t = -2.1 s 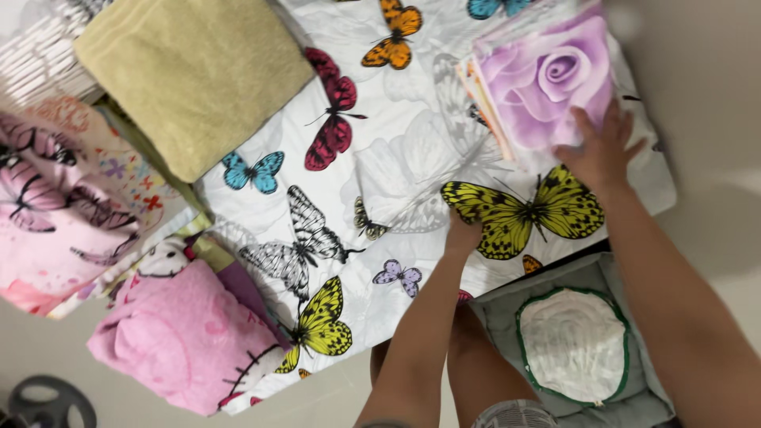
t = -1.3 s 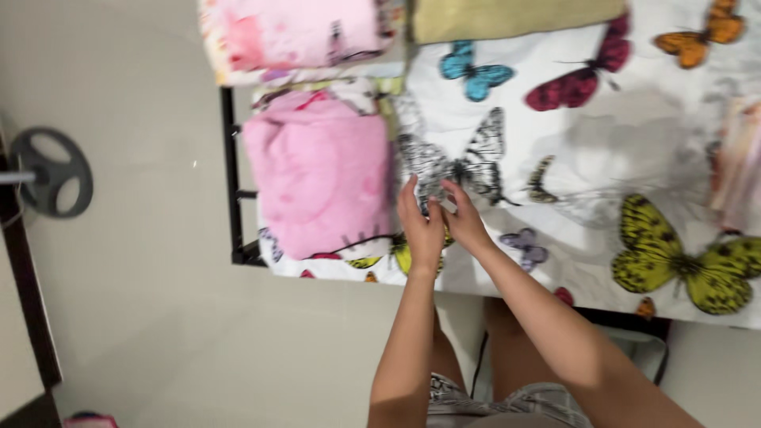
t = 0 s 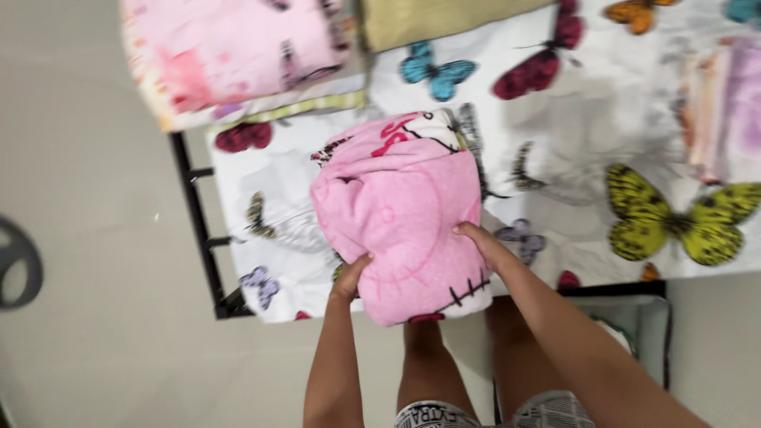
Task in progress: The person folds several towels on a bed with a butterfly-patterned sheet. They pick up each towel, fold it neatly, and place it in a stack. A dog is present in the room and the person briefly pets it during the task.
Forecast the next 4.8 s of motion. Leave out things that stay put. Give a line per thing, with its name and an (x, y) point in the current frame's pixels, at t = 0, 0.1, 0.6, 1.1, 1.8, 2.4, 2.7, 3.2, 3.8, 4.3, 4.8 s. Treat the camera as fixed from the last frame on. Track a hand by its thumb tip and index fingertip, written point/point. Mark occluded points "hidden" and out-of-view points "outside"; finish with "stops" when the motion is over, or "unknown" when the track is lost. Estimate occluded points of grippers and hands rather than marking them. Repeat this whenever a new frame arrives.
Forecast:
pink Hello Kitty blanket: (402, 216) (438, 204) (620, 92) (638, 84) stops
pink butterfly-print linen stack: (244, 53) (244, 53) (244, 53) (244, 53) (244, 53) (264, 65) (259, 66) (282, 82) (412, 165) (449, 169) (422, 153)
left hand: (372, 256)/(369, 246) (402, 242)/(397, 233) (570, 142)/(541, 130) (539, 144)/(489, 138) (329, 159)/(328, 159) (314, 97)/(310, 98) (290, 94)/(297, 72) (326, 172)/(332, 149) (437, 248)/(446, 221) (469, 275)/(471, 271) (418, 151)/(390, 125)
right hand: (458, 230)/(449, 227) (492, 218)/(482, 219) (702, 103)/(682, 101) (581, 147)/(597, 107) (403, 90)/(407, 83) (415, 145)/(426, 138) (447, 166)/(444, 167) (446, 139)/(450, 121) (514, 201)/(514, 168) (450, 210)/(450, 165) (436, 173)/(435, 135)

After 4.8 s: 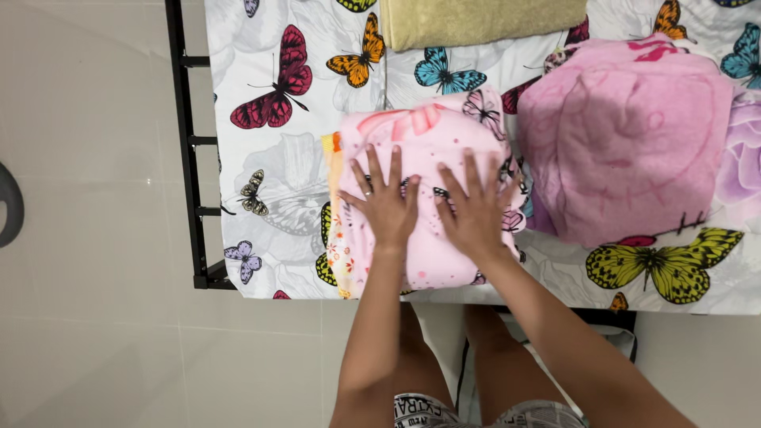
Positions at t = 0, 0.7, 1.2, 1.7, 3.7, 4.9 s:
pink butterfly-print linen stack: (426, 196) (442, 203) (456, 192) (465, 164) (470, 170) (470, 170)
olive green towel: (482, 21) (482, 21) (482, 21) (482, 21) (233, 115) (288, 153)
left hand: (419, 175)/(397, 146) (376, 221)/(358, 213) (390, 214)/(382, 194) (394, 177)/(346, 151) (124, 212)/(160, 146) (355, 227)/(314, 221)
right hand: (431, 199)/(437, 164) (500, 207)/(500, 189) (506, 196)/(506, 190) (586, 163)/(642, 142) unknown

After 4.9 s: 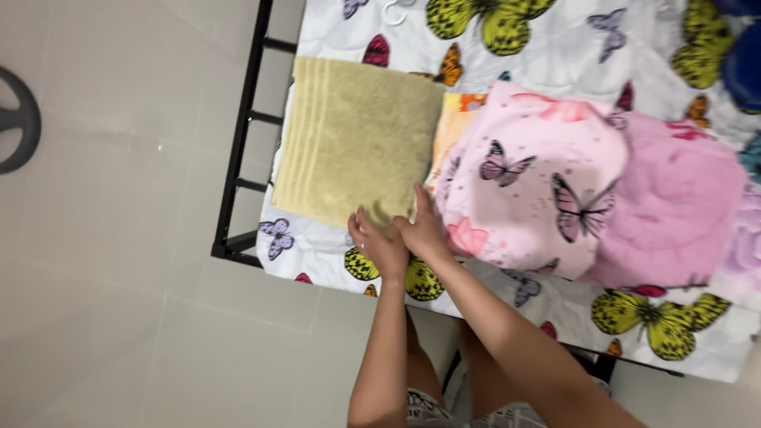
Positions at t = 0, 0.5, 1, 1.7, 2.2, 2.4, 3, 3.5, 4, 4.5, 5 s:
left hand: (397, 223)/(361, 210) (534, 218)/(532, 165) (604, 249)/(618, 198) (726, 308)/outside outside outside (668, 295)/(688, 223) (488, 279)/(487, 232) (516, 283)/(525, 234) (586, 303)/(608, 255) (644, 292)/(672, 250)
right hand: (398, 219)/(423, 184) (536, 224)/(575, 178) (625, 265)/(682, 209) outside outside outside (737, 335)/outside (542, 284)/(556, 244) (560, 293)/(573, 256) (620, 312)/(644, 273) (677, 293)/(699, 253)

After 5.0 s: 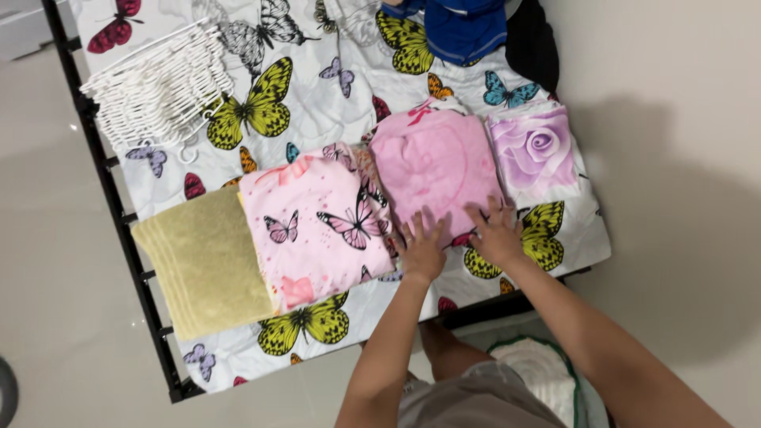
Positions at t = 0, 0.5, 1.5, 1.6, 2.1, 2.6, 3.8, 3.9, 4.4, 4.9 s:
pink Hello Kitty blanket: (436, 172) (436, 172) (436, 172) (436, 172) (436, 172) (436, 172) (436, 174) (437, 175) (442, 167) (431, 118)
left hand: (443, 256)/(442, 217) (442, 253)/(443, 226) (395, 310)/(383, 273) (395, 309)/(384, 271) (389, 266)/(377, 235) (423, 250)/(411, 221) (444, 253)/(433, 226) (442, 255)/(430, 227) (403, 244)/(390, 223) (315, 235)/(313, 224)
right hand: (471, 241)/(466, 207) (468, 244)/(457, 218) (419, 327)/(417, 294) (418, 322)/(416, 289) (448, 288)/(445, 261) (429, 207)/(426, 199) (497, 212)/(479, 212) (496, 208)/(476, 207) (488, 195)/(490, 195) (443, 208)/(463, 153)

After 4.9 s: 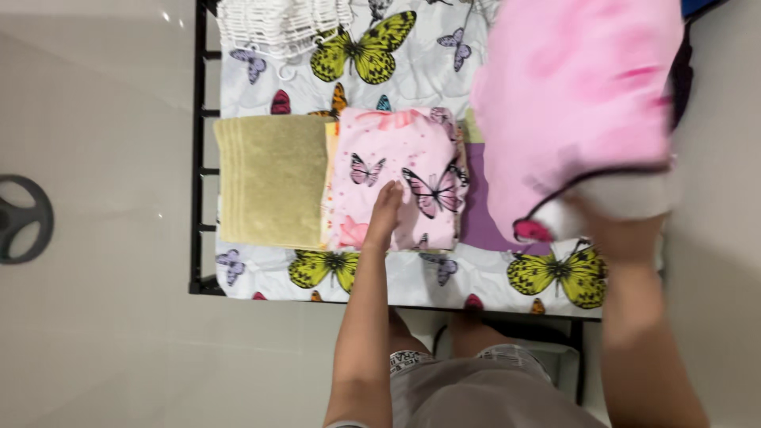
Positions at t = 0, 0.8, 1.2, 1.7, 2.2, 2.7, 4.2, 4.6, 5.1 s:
pink Hello Kitty blanket: (577, 113) (384, 189) (382, 182) (375, 188) (384, 199) (378, 205) (385, 191) (400, 186) (402, 190)
left hand: (398, 190)/(394, 180) (365, 210)/(317, 185) (387, 185)/(344, 158) (354, 185)/(352, 147) (365, 215)/(380, 188) (381, 193)/(366, 167) (362, 205)/(345, 170) (378, 211)/(375, 197) (389, 201)/(383, 178)
right hand: (567, 202)/(610, 156) (434, 229)/(443, 214) (436, 210)/(440, 196) (389, 178)/(395, 174) (409, 214)/(409, 213) (392, 235)/(413, 205) (435, 205)/(453, 198) (433, 192)/(459, 182) (435, 203)/(455, 199)

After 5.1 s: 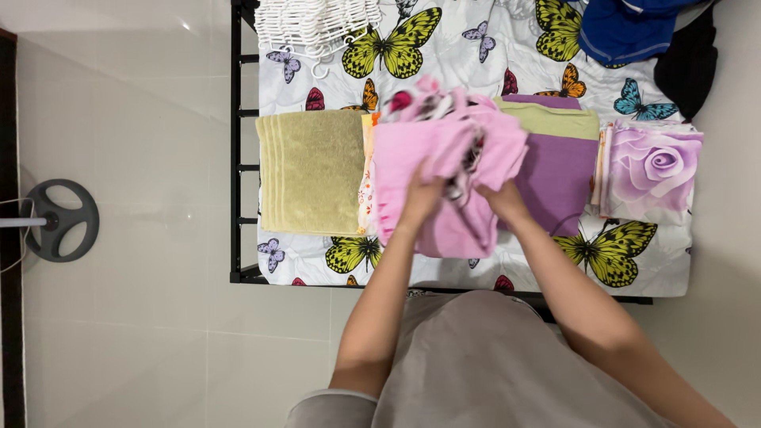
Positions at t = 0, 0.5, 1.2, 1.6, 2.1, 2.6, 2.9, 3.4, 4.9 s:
pink Hello Kitty blanket: (449, 169) (435, 167) (424, 172) (417, 173) (434, 174) (428, 171) (432, 169) (434, 173) (452, 168)
left hand: (440, 179)/(430, 158) (386, 201)/(360, 179) (363, 218)/(373, 198) (353, 222)/(355, 196) (375, 223)/(379, 192) (393, 192)/(379, 165) (398, 183)/(380, 154) (385, 183)/(383, 174) (471, 188)/(465, 134)
right hand: (479, 182)/(497, 179) (413, 174)/(449, 140) (394, 174)/(412, 155) (393, 174)/(404, 166) (428, 190)/(438, 186) (424, 183)/(426, 171) (414, 190)/(416, 170) (417, 159)/(411, 149) (481, 193)/(488, 181)

